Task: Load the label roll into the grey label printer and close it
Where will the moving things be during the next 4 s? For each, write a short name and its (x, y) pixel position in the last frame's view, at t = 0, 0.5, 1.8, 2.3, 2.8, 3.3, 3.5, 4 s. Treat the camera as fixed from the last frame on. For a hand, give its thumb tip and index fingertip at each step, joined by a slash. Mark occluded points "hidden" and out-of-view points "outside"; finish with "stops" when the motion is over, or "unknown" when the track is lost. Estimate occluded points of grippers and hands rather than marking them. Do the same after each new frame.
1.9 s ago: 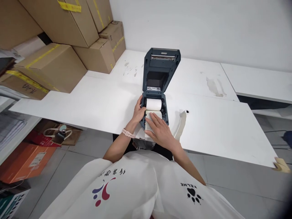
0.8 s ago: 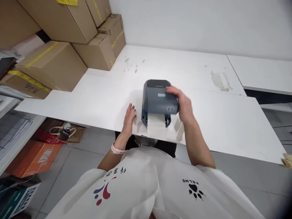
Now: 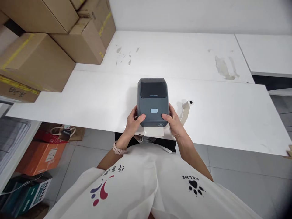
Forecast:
grey label printer with hinged lid: (153, 102) (153, 103) (153, 103) (153, 103) (154, 93) (153, 85) stops
large wide white label roll: (151, 99) (151, 99) (151, 99) (151, 99) (151, 99) (151, 99) (149, 98) (181, 86)
left hand: (146, 113)/(141, 103) (147, 130)/(148, 134) (134, 118)/(135, 106) (134, 118)/(136, 106) (133, 100)/(133, 85) (142, 104)/(139, 90) stops
right hand: (161, 114)/(165, 100) (161, 112)/(164, 99) (172, 108)/(169, 98) (176, 108)/(169, 98) (182, 88)/(178, 71) (149, 82)/(149, 58) (150, 104)/(140, 86) (178, 100)/(170, 79)

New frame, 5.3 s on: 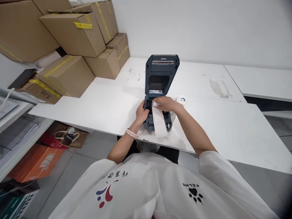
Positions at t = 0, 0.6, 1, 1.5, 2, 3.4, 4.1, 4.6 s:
grey label printer with hinged lid: (158, 94) (158, 95) (157, 96) (158, 95) (159, 106) (157, 111) (159, 110) (159, 96)
left hand: (148, 111)/(147, 98) (151, 109)/(145, 99) (151, 109)/(146, 99) (156, 122)/(144, 112) (149, 124)/(142, 115) (158, 133)/(155, 141) (143, 117)/(145, 108) (152, 109)/(145, 97)
right hand: (157, 107)/(152, 103) (156, 124)/(151, 120) (154, 126)/(150, 121) (168, 106)/(168, 97) (186, 83)/(167, 83) (164, 116)/(170, 107) (175, 112)/(172, 104) (167, 80)/(173, 69)

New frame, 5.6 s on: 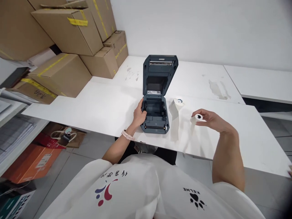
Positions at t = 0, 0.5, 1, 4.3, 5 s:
grey label printer with hinged lid: (156, 96) (155, 96) hidden (156, 113) (155, 112)
small narrow white label roll: (198, 117) (190, 115) stops
right hand: (193, 122)/(192, 117) (194, 115)/(192, 108) (176, 104)/(173, 94) (164, 121)/(164, 110) (156, 115)/(169, 103)

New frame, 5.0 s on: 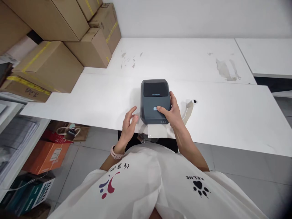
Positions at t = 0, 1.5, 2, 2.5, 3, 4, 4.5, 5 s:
grey label printer with hinged lid: (156, 102) (156, 84) (156, 85) (155, 85) (156, 84) (155, 83) (155, 84) (155, 91)
large wide white label roll: hidden (151, 97) (190, 84) (185, 88) stops
small narrow white label roll: (194, 102) (194, 102) (194, 102) (194, 102) (188, 95) (153, 100) (153, 100) hidden
left hand: (136, 115)/(137, 108) (145, 104)/(145, 92) (144, 104)/(143, 92) (144, 104)/(143, 92) (144, 104)/(143, 92) (149, 101)/(143, 92) (154, 115)/(142, 102) (133, 108)/(133, 101)
right hand: (156, 106)/(170, 90) (152, 106)/(143, 88) (186, 95)/(183, 71) (193, 99)/(193, 83) (182, 104)/(174, 95) (154, 119)/(146, 114) (177, 82)/(176, 68) unknown

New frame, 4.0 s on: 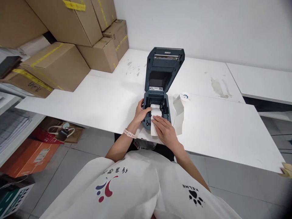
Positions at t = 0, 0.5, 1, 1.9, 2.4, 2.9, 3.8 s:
grey label printer with hinged lid: (158, 92) (159, 93) (158, 99) (157, 110) (157, 109) (159, 109) (159, 93)
left hand: (151, 108)/(145, 99) (156, 121)/(144, 107) (137, 112)/(136, 106) (148, 128)/(146, 132) (151, 134)/(146, 141) (141, 116)/(143, 107) (148, 110)/(145, 93)
right hand: (155, 125)/(148, 120) (181, 93)/(180, 81) unknown

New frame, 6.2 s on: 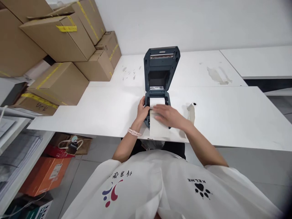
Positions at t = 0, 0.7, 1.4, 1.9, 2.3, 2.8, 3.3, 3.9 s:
grey label printer with hinged lid: (159, 91) (159, 92) (159, 93) (159, 107) stops
right hand: (155, 116)/(151, 109) (157, 124)/(152, 119) (196, 52)/(169, 57) (166, 116)/(171, 103) (165, 117)/(168, 106) (165, 116)/(169, 106) (161, 111)/(173, 95) (178, 110)/(173, 102)

